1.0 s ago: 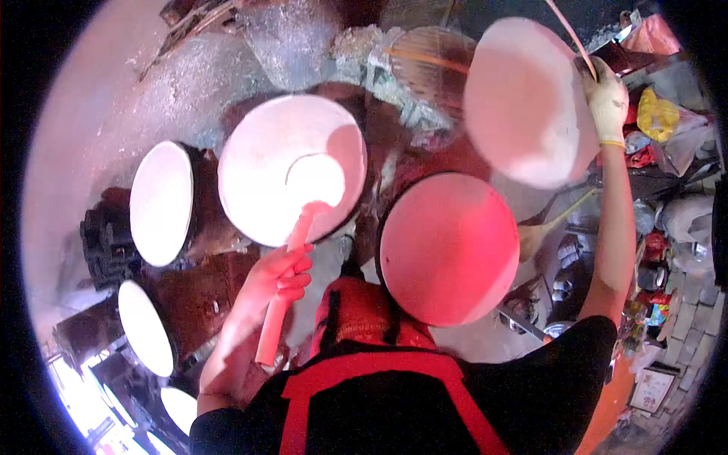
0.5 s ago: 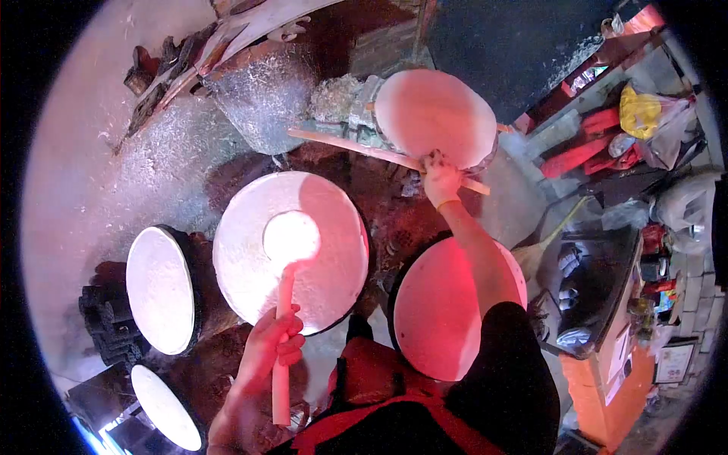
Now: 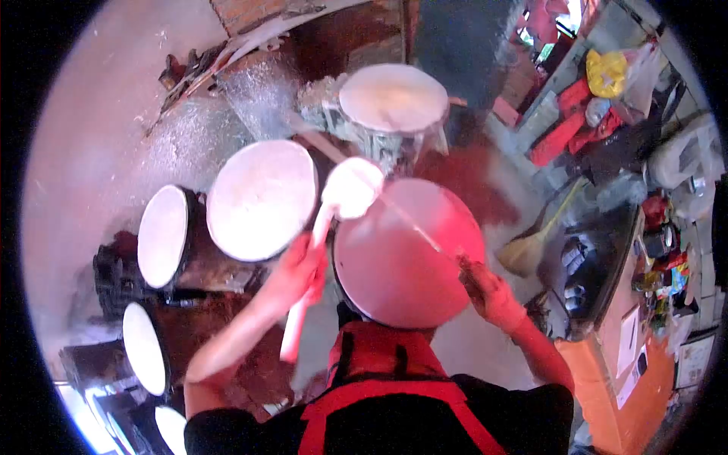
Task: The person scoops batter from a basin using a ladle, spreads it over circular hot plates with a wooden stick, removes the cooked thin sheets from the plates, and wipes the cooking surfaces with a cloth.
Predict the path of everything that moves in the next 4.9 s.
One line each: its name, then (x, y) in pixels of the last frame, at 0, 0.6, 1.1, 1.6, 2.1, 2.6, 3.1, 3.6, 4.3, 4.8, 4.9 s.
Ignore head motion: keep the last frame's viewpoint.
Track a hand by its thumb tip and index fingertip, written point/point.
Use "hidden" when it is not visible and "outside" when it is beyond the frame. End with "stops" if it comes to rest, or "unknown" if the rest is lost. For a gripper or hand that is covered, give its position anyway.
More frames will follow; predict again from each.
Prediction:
long-handled ladle: (323, 225) (454, 248) (386, 271) (294, 374) (311, 411) (353, 432) (355, 440) (351, 449) (278, 409) (278, 424) (282, 427)
flat wooden spreading stick: (398, 214) (485, 286) (475, 299) (425, 291) (424, 286) (416, 268) (427, 272) (457, 299) (351, 303) (364, 331) (384, 338)
left hand: (325, 253)/(327, 247) (451, 266)/(444, 259) (389, 291)/(392, 282) (315, 384)/(318, 395) (325, 409)/(330, 416) (365, 430)/(370, 431) (373, 440)/(375, 437) (369, 449)/(368, 441) (291, 416)/(295, 417) (287, 427)/(292, 427) (290, 428)/(295, 430)
right hand: (467, 283)/(465, 255) (481, 346)/(487, 329) (463, 319)/(466, 304) (432, 304)/(427, 293) (436, 314)/(431, 300) (437, 291)/(431, 278) (471, 287)/(460, 281) (501, 326)/(489, 313) (344, 330)/(351, 316) (351, 359)/(359, 343) (379, 361)/(382, 349)

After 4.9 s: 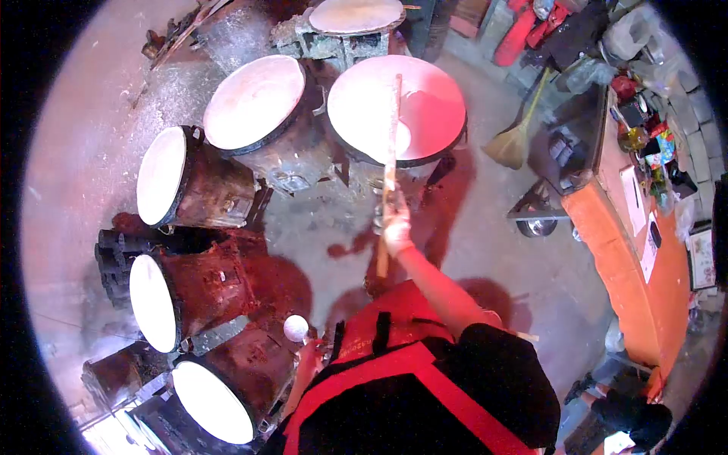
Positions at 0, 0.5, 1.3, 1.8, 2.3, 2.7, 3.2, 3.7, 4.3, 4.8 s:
long-handled ladle: (305, 339) (321, 315) (386, 229) (372, 214) (375, 219) (375, 223) (374, 176) (378, 143) (280, 229) (219, 264)
flat wooden spreading stick: (390, 171) (419, 166) (458, 147) (480, 106) (447, 127) (434, 126) (445, 143) (433, 145) (403, 168) (202, 159)
left hand: (314, 338)/(319, 340) (330, 316)/(338, 318) (382, 238)/(407, 240) (386, 233)/(389, 235) (379, 237)/(381, 237) (381, 242)/(384, 240) (381, 189)/(383, 195) (390, 142)/(393, 143) (285, 236)/(285, 239) (224, 267)/(228, 265)
right hand: (390, 198)/(391, 185) (430, 194)/(424, 185) (478, 171)/(474, 170) (482, 147)/(479, 132) (449, 164)/(449, 152) (449, 169)/(448, 156) (477, 193)/(472, 174) (452, 189)/(448, 172) (423, 210)/(425, 187) (229, 154)/(223, 135)

